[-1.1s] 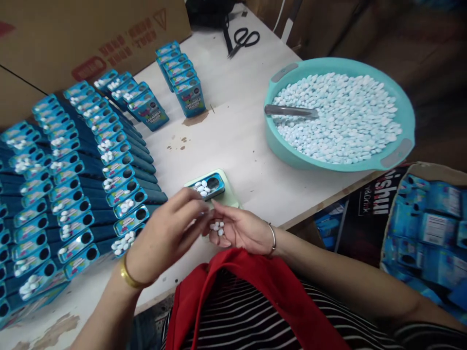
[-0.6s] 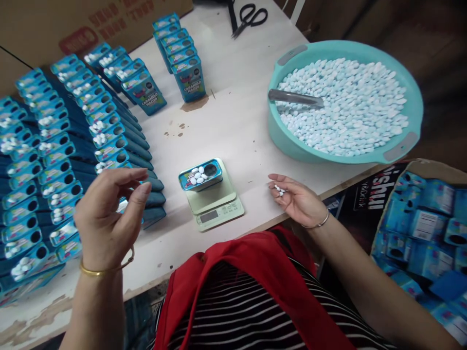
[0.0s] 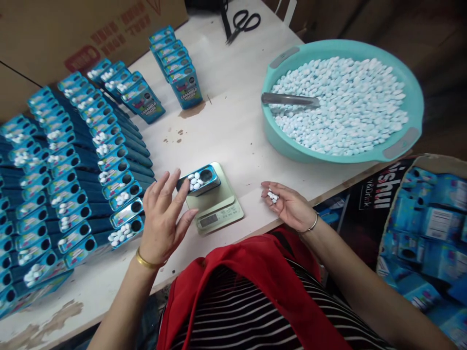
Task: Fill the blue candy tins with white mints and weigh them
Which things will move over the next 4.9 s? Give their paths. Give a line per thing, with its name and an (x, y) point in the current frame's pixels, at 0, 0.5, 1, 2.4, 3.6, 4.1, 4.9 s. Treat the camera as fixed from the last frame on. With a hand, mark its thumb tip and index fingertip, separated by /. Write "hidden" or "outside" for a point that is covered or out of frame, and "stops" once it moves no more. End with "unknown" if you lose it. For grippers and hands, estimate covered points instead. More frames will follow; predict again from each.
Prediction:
blue candy tin: (199, 182) (199, 182) (199, 182) (195, 161) (192, 167) (199, 192) (199, 192)
handful of white mints: (273, 197) (273, 199) (274, 200) (258, 190) (256, 194) (269, 216) (246, 188)
left hand: (194, 209)/(194, 181) (188, 204)/(184, 177) (172, 205)/(169, 181) (196, 162)/(194, 143) (190, 170)/(181, 174) (179, 217)/(172, 202) (177, 237)/(176, 230)
right hand: (268, 187)/(264, 185) (268, 185)/(266, 189) (267, 185)/(265, 190) (251, 171)/(242, 181) (249, 186)/(246, 184) (262, 213)/(260, 210) (227, 196)/(230, 193)

